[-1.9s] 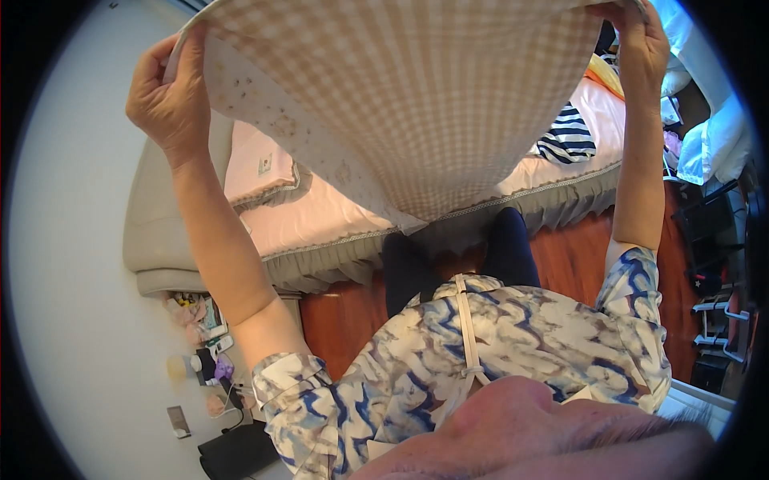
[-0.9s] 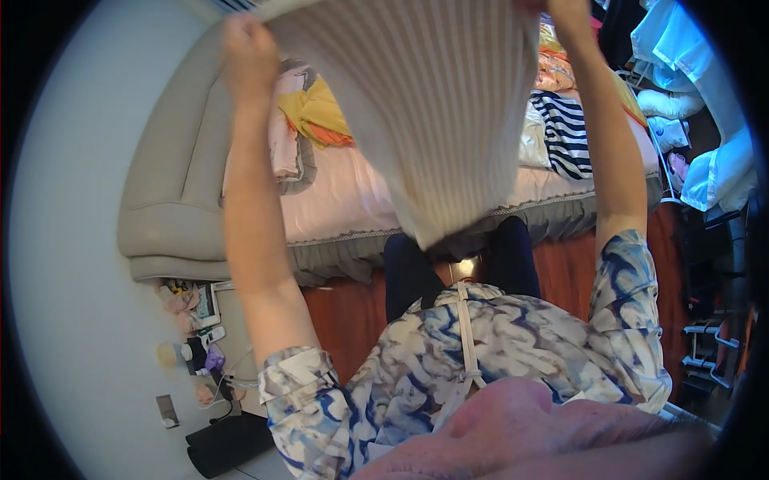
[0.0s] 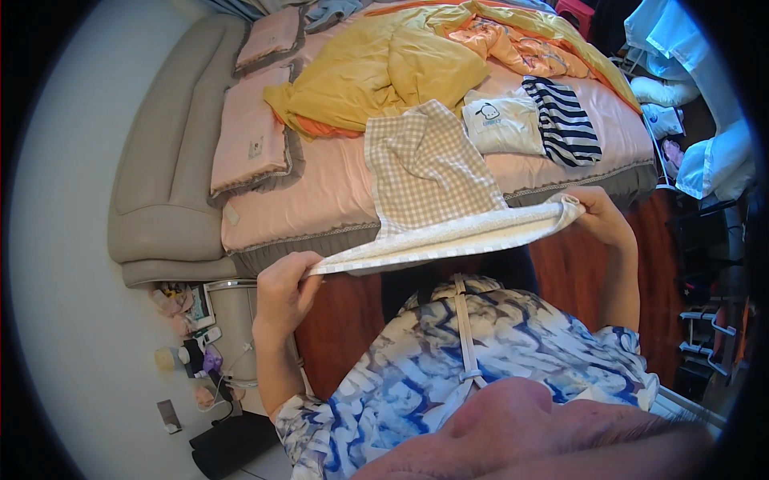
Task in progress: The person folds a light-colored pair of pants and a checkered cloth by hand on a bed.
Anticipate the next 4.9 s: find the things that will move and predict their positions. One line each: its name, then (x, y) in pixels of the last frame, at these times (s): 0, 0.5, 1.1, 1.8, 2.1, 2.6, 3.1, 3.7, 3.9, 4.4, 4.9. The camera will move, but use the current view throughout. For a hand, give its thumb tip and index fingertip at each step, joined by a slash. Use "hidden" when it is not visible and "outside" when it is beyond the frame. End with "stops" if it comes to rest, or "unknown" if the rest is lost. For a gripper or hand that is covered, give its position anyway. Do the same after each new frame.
beige and white checkered cloth: (436, 210) (437, 209) (444, 243) (420, 223) (424, 209) (430, 205) (412, 204) (424, 201) (428, 203) (426, 203) (365, 61)
left hand: (317, 269)/(314, 258) (318, 266)/(319, 255) (307, 366)/(307, 354) (338, 233)/(340, 232) (359, 168)/(358, 165) (385, 165)/(381, 165) (348, 196)/(347, 195) (412, 169)/(414, 166) (411, 173)/(415, 170) (383, 182)/(385, 175) (258, 56)/(258, 45)
right hand: (568, 212)/(552, 203) (563, 216)/(552, 204) (618, 258)/(601, 240) (484, 195)/(475, 187) (466, 138)/(464, 132) (454, 134)/(457, 133) (468, 148)/(468, 148) (495, 189)/(489, 179) (497, 191)/(491, 182) (498, 175)/(491, 166) outside

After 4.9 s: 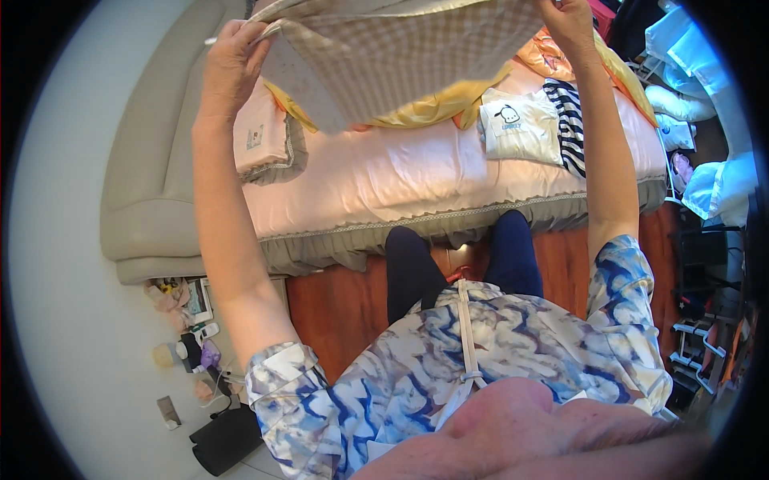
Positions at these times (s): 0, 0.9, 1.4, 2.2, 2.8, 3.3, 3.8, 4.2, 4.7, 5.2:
beige and white checkered cloth: (396, 58) (423, 163) (427, 196) (502, 273) (497, 266) (482, 282) (483, 275) (492, 264) (459, 215) (474, 172)
left hand: (271, 43)/(270, 30) (380, 242)/(379, 236) (335, 239)/(332, 230) (475, 220)/(486, 204) (484, 243)/(486, 236) (474, 246)/(473, 260) (466, 256)/(469, 252) (482, 244)/(481, 236) (347, 148)/(352, 136) (231, 156)/(238, 150)
right hand: outside (507, 202)/(501, 197) (519, 174)/(516, 161) (495, 264)/(495, 244) (502, 266)/(500, 256) (493, 301)/(484, 290) (493, 290)/(489, 279) (494, 264)/(484, 254) (514, 244)/(515, 233) (593, 158)/(589, 148)

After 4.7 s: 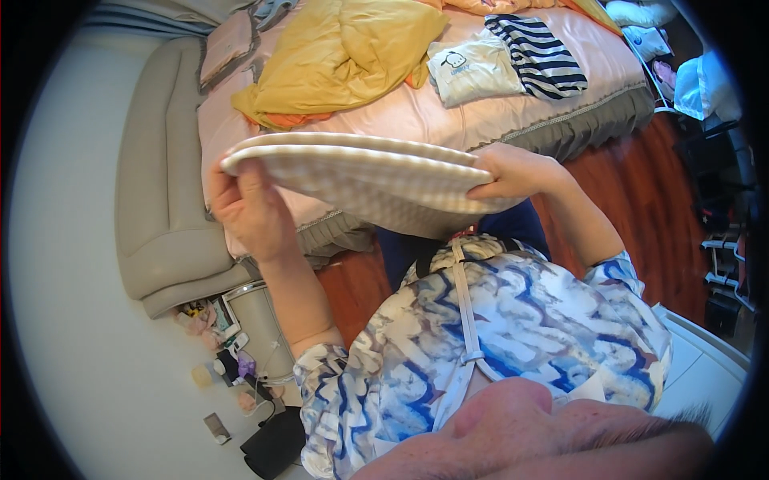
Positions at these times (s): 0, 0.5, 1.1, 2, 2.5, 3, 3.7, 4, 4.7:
beige and white checkered cloth: (384, 182) (373, 134) (385, 138) (379, 115) (405, 171) (409, 168) (416, 169) (408, 170) (398, 237)
left hand: (239, 161)/(243, 149) (173, 197)/(178, 190) (200, 191)/(201, 184) (301, 217)/(300, 209) (343, 242)/(345, 240) (331, 199)/(335, 200) (353, 195)/(332, 190) (349, 203)/(346, 199) (386, 236)/(382, 216)
right hand: (476, 196)/(477, 184) (531, 73)/(524, 64) (558, 55)/(548, 47) (518, 133)/(509, 127) (510, 176)/(503, 174) (458, 109)/(455, 99) (458, 116)/(452, 107) (463, 129)/(457, 119) (421, 235)/(380, 189)

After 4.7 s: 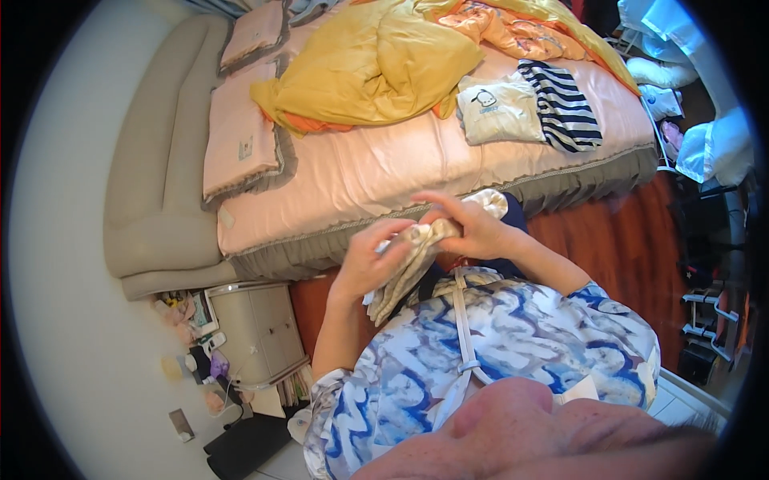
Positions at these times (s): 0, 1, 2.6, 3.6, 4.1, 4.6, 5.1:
beige and white checkered cloth: (423, 246) (420, 272) (424, 259) (430, 251) (432, 238) (434, 236) (460, 208)
left hand: (411, 244)/(408, 225) (420, 273)/(412, 269) (410, 263)/(424, 231) (418, 243)/(431, 233) (427, 243)/(427, 224) (425, 256)/(419, 226) (409, 254)/(413, 230)
right hand: (444, 246)/(415, 198) (436, 277)/(426, 262) (441, 260)/(427, 241) (440, 248)/(416, 227) (439, 239)/(427, 201) (443, 233)/(453, 219) (461, 209)/(468, 180)

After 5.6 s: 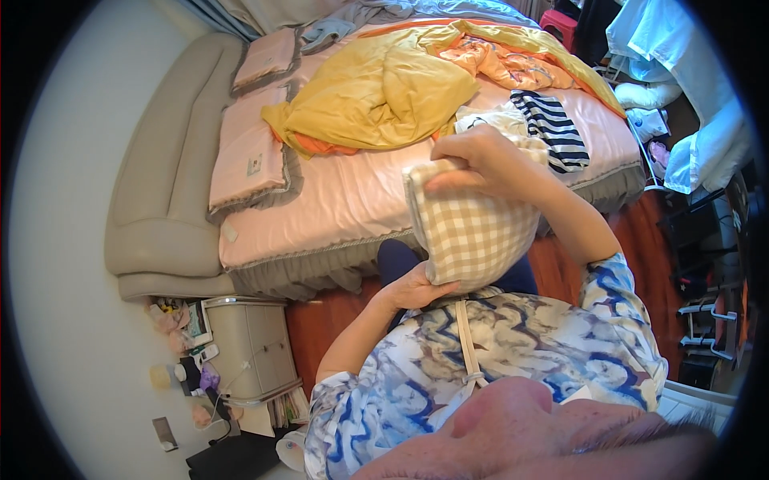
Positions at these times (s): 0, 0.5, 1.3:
beige and white checkered cloth: (471, 218) (447, 245) (464, 221)
left hand: (456, 287)/(470, 264) (432, 271)/(437, 250) (409, 250)/(422, 242)
right hand: (434, 192)/(444, 164) (489, 193)/(463, 213) (509, 185)/(506, 156)

